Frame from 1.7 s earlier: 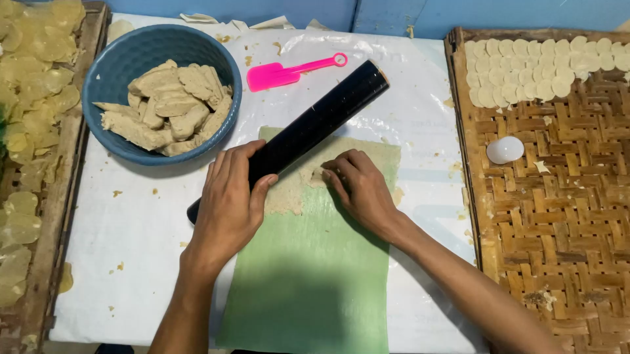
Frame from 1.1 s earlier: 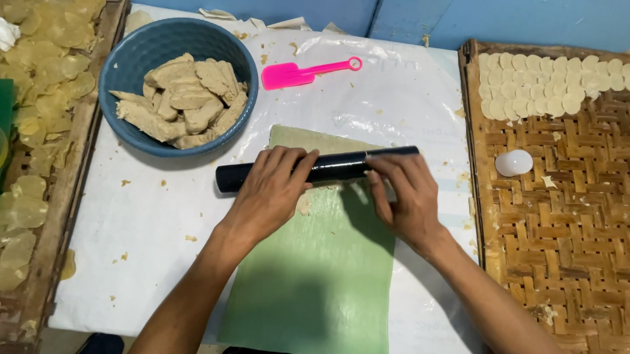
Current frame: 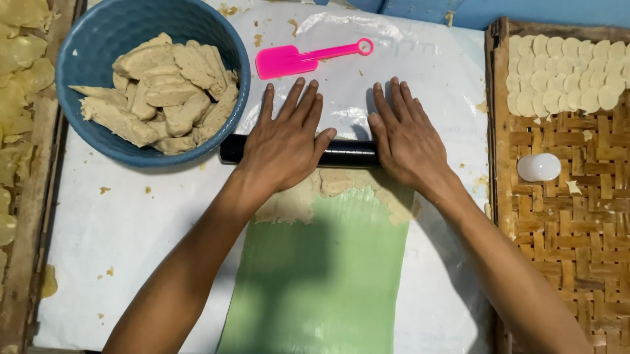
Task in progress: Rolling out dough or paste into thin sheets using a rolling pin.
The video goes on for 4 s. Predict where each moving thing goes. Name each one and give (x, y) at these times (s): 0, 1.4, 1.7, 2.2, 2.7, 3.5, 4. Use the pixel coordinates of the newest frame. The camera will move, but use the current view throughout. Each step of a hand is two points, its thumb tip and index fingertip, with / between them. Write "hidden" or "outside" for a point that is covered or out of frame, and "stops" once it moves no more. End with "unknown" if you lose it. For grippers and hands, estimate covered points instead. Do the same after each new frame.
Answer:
black rolling pin: (325, 153) (354, 173) (362, 186) (354, 187) (357, 177) (359, 188) (361, 214)
light green plastic sheet: (320, 251) (348, 261) (359, 269) stops
left hand: (333, 134)/(318, 99) (334, 193)/(332, 155) (342, 200)/(346, 161) (351, 197)/(351, 152) (359, 167)/(343, 126) (336, 139)/(318, 99) (342, 207)/(322, 162)
right hand: (371, 117)/(377, 88) outside/(371, 336) (412, 264)/(411, 226) (391, 175)/(396, 140) (396, 149)/(401, 115) (399, 148)/(415, 113) (388, 217)/(406, 174)

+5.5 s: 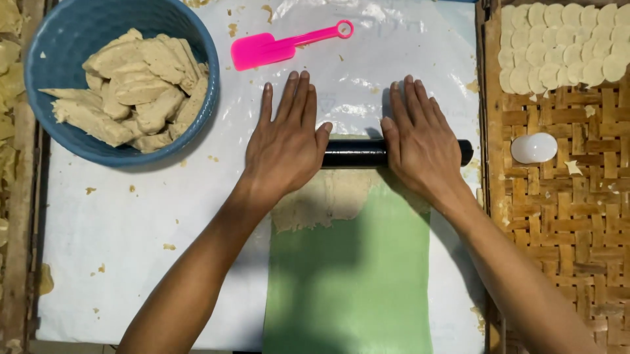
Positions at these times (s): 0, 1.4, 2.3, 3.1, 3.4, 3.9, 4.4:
black rolling pin: (362, 153) (360, 195) (368, 245) (362, 200) (360, 179) (362, 196) (362, 189)
left hand: (327, 126)/(307, 87) (332, 184)/(313, 143) (334, 290)/(323, 249) (339, 189)/(318, 147) (339, 147)/(314, 104) (345, 188)/(321, 140) (334, 166)/(313, 123)
right hand: (385, 121)/(398, 86) (371, 189)/(386, 145) (388, 279)/(395, 242) (369, 189)/(382, 145) (367, 144)/(377, 105) (368, 188)/(385, 141) (366, 174)/(388, 130)

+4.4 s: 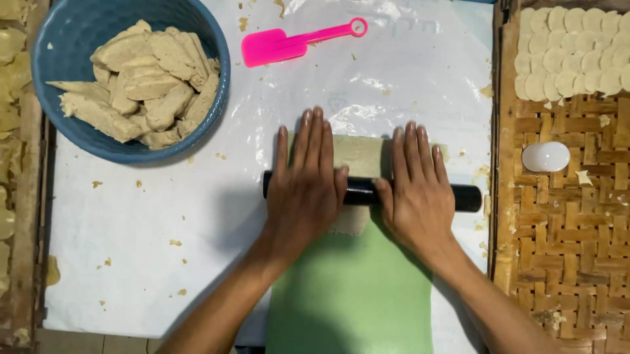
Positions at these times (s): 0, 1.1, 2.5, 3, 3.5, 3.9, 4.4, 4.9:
black rolling pin: (371, 192) (369, 173) (327, 211) (278, 220) (281, 221) (288, 224) (375, 166) (373, 161)
tiny dough scrap: (448, 193) (448, 193) (448, 193) (448, 204) (392, 166) (396, 166) hidden hidden
left hand: (343, 167)/(324, 121) (357, 134)/(335, 86) (301, 275)/(277, 245) (266, 256)/(279, 247) (268, 257)/(281, 243) (274, 258)/(284, 246) (351, 176)/(358, 143) (392, 164)/(378, 110)
right hand: (376, 175)/(401, 131) (402, 144)/(422, 102) (454, 220)/(464, 190) (457, 209)/(460, 201) (402, 173)/(405, 167) (408, 180)/(406, 160) (466, 146)/(481, 122) (419, 149)/(442, 101)

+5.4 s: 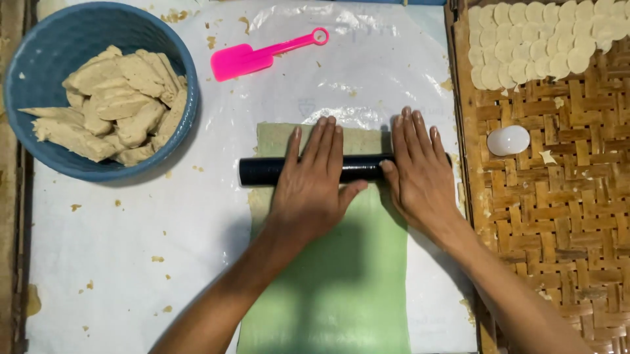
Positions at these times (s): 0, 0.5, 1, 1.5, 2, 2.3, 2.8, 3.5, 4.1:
black rolling pin: (345, 168) (346, 206) (349, 198) (349, 201) (354, 204) (363, 185) (361, 197) stops
beige dough lump: hidden hidden hidden (154, 81) (161, 77) (155, 55) (367, 75) (394, 66) (402, 70)
left hand: (371, 184)/(341, 126) (353, 251)/(335, 199) (322, 204)/(310, 174) (313, 200)/(317, 181) (314, 199)/(318, 182) (316, 207)/(312, 196) (342, 203)/(318, 159) stops
right hand: (381, 162)/(396, 117) (386, 235)/(398, 190) (210, 129)/(199, 101) (184, 94)/(194, 69) (171, 75)/(167, 53) (172, 30)/(166, 37) (380, 68)/(383, 64) (413, 72)/(411, 57) (416, 85)/(419, 75)

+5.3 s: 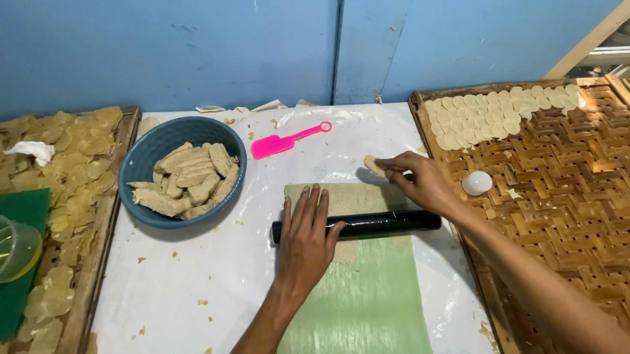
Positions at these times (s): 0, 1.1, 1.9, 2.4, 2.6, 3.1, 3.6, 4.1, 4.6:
beige dough lump: (374, 164) (375, 177) (341, 167) stops
left hand: (344, 221)/(326, 192) (379, 185)/(378, 171) (287, 179)/(280, 187) (197, 210)/(204, 231) (186, 210)/(194, 228) (199, 209)/(207, 221) (138, 216)/(141, 195) (166, 202)/(171, 179) (159, 209)/(166, 180)
right hand: (391, 174)/(380, 163) (384, 178)/(390, 164) (384, 164)/(384, 153) (107, 243)/(76, 227) (53, 258)/(32, 243) outside/(3, 235) (154, 174)/(142, 170) (164, 210)/(152, 182) (181, 202)/(166, 194)

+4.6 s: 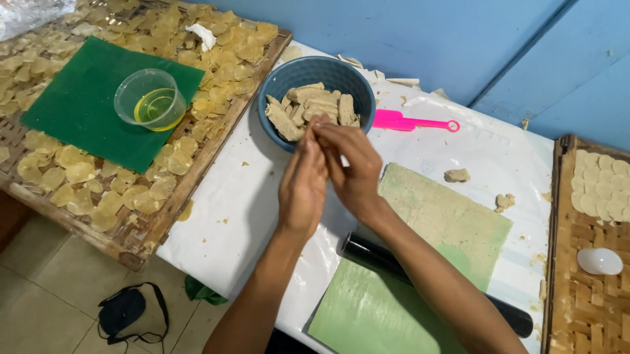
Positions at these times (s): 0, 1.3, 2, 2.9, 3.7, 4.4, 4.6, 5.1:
black rolling pin: (436, 283) (470, 262) (462, 240) (460, 231) (443, 266) (460, 236) (469, 206) (455, 247)
left hand: (309, 140)/(315, 114) (435, 259)/(446, 241) (424, 233)/(439, 209) (449, 204)/(447, 172) (425, 283)/(426, 239) (430, 236)/(441, 210) (453, 188)/(443, 157) (426, 260)/(430, 222)
right hand: (319, 141)/(313, 128) (497, 265)/(493, 254) (486, 269)/(501, 248) (496, 231)/(505, 214) (471, 305)/(492, 271) (472, 263)/(479, 237) (488, 202)/(497, 181) (470, 284)/(473, 255)

